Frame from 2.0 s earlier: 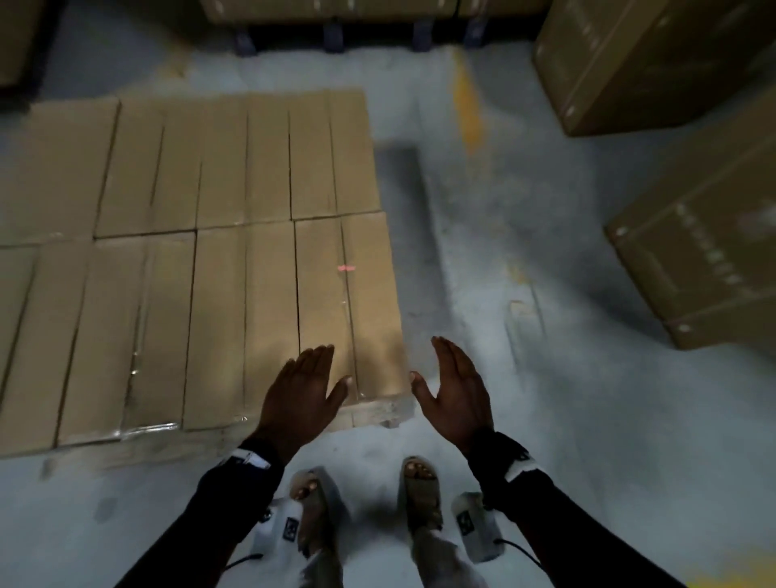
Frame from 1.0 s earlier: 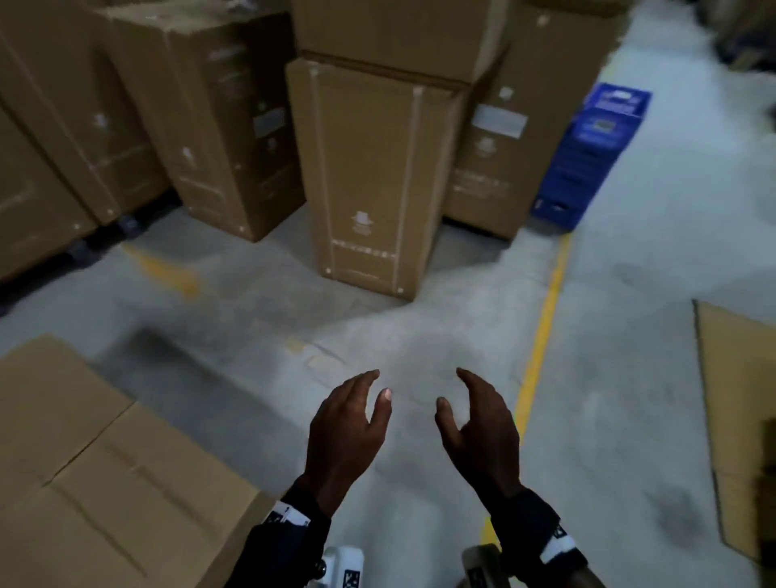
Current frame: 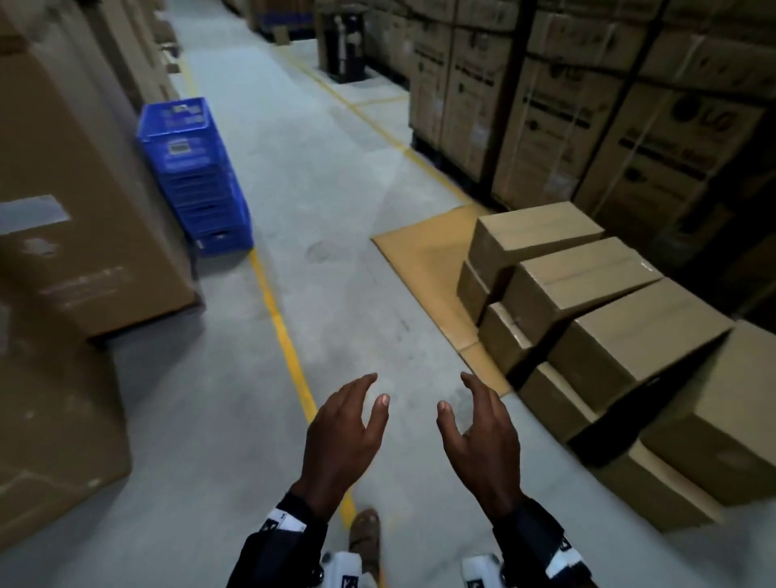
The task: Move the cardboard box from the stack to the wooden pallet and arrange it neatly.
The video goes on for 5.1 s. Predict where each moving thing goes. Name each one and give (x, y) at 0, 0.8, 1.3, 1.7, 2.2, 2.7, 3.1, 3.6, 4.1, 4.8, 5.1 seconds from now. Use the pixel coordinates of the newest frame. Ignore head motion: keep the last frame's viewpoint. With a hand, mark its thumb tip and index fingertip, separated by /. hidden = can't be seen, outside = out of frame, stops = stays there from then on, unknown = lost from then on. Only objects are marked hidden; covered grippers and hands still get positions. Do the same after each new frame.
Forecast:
long brown cardboard box: (531, 239) (531, 239) (531, 239) (531, 239) (531, 239) (536, 237) (536, 205) (527, 141) (495, 129) (403, 157) (368, 176)
left hand: (384, 398)/(379, 380) (446, 234)/(446, 229) (479, 176)/(479, 175) (491, 163)/(492, 167) (501, 194)/(503, 199) (504, 219)/(506, 211) (502, 191)/(504, 180) (496, 134)/(489, 117) (481, 138)/(459, 120) (410, 177)/(372, 164) (391, 204)/(348, 194)
right hand: (444, 407)/(459, 377) (480, 253)/(501, 245) (509, 187)/(527, 183) (512, 173)/(526, 177) (515, 215)/(531, 224) (514, 238)/(539, 244) (520, 206)/(550, 208) (526, 146)/(558, 143) (518, 140)/(541, 127) (446, 171)/(455, 147) (420, 186)/(416, 160)

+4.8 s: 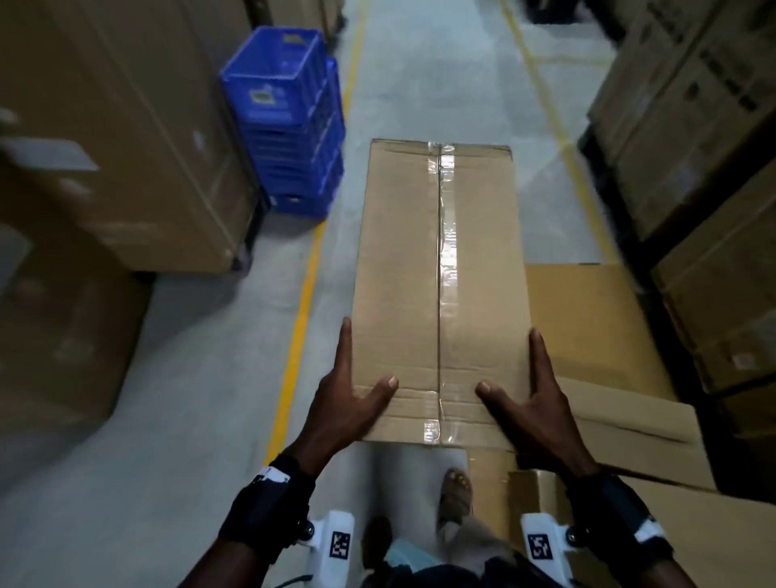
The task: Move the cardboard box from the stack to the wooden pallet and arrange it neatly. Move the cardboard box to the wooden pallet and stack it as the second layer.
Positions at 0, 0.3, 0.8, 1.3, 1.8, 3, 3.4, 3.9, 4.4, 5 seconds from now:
long brown cardboard box: (440, 289) (336, 327) (127, 545) outside hidden hidden hidden hidden hidden hidden
left hand: (397, 377)/(344, 316) (312, 440)/(232, 397) outside unknown
right hand: (484, 384)/(540, 327) (406, 407)/(439, 330) (287, 534)/(274, 426) outside unknown

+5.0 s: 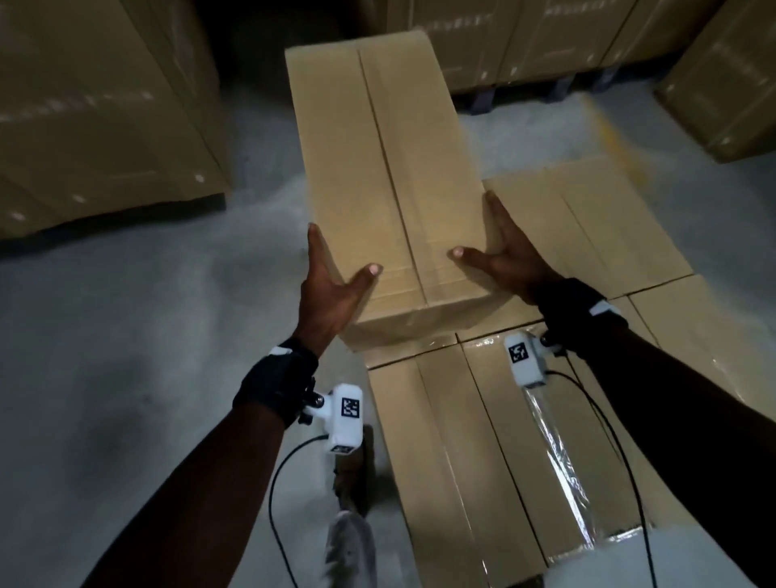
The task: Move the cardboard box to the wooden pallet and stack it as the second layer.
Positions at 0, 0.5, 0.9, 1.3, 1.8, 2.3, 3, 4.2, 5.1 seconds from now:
long brown cardboard box: (390, 182) (393, 227) (393, 235) (403, 234) (399, 237) (396, 237) (386, 245) (386, 245) hidden
left hand: (374, 266)/(308, 227) (382, 291)/(331, 270) (382, 298)/(341, 277) (389, 299)/(344, 275) (385, 301)/(339, 278) (383, 302)/(336, 280) (388, 314)/(345, 278) unknown
right hand: (453, 251)/(491, 196) (441, 281)/(466, 241) (438, 286)/(463, 247) (443, 291)/(463, 250) (435, 290)/(457, 245) (432, 289)/(454, 246) (453, 311)/(477, 267) unknown

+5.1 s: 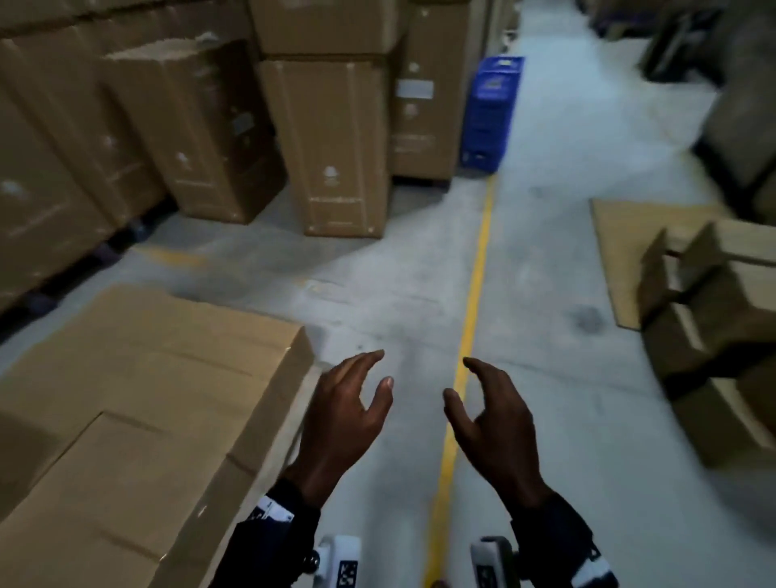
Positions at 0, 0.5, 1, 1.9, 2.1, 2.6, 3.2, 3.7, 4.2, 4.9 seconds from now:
long brown cardboard box with wide clear tape: hidden outside outside outside outside outside outside outside outside (698, 228)
left hand: (388, 382)/(383, 356) (582, 286)/(578, 274) (710, 244)/(712, 240) outside outside outside outside outside outside outside/(717, 230)
right hand: (450, 393)/(464, 365) (639, 311)/(656, 299) (762, 278)/outside outside outside outside outside outside outside outside

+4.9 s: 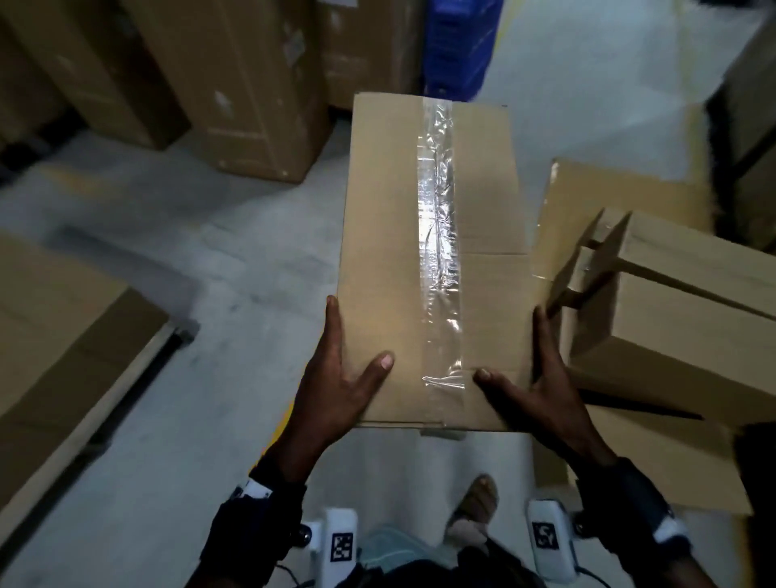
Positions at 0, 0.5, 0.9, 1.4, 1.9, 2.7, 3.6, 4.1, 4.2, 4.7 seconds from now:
long brown cardboard box with wide clear tape: (435, 258) (199, 299) (15, 318) outside outside outside outside outside outside outside
left hand: (387, 353)/(327, 293) (114, 425)/(23, 392) outside outside outside outside outside outside outside outside
right hand: (481, 371)/(544, 304) (224, 399)/(267, 307) (46, 376)/(83, 288) outside outside outside outside outside outside outside

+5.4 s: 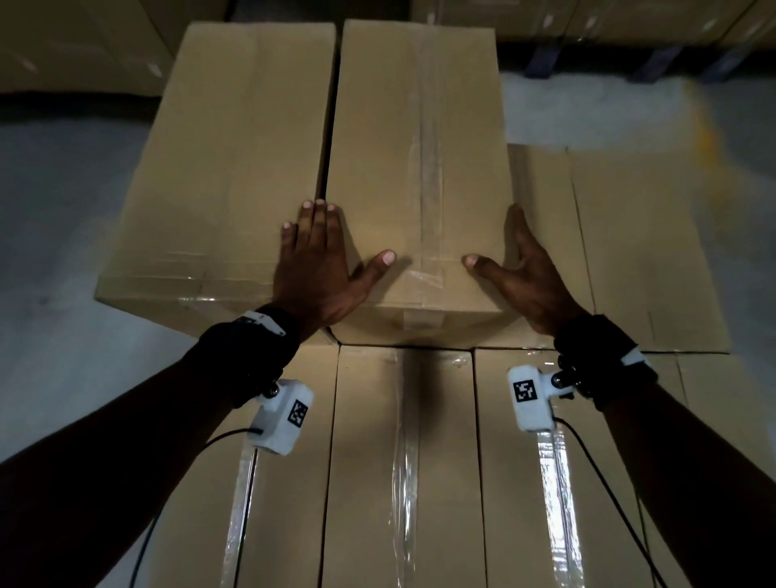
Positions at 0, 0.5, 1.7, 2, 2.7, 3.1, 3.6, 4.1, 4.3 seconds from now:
long brown cardboard box with wide clear tape: (421, 170) (421, 172) (411, 191) (411, 191) (411, 191) hidden hidden hidden hidden
left hand: (387, 257)/(328, 210) (357, 312)/(326, 245) unknown
right hand: (469, 257)/(518, 209) (474, 291)/(524, 237) unknown

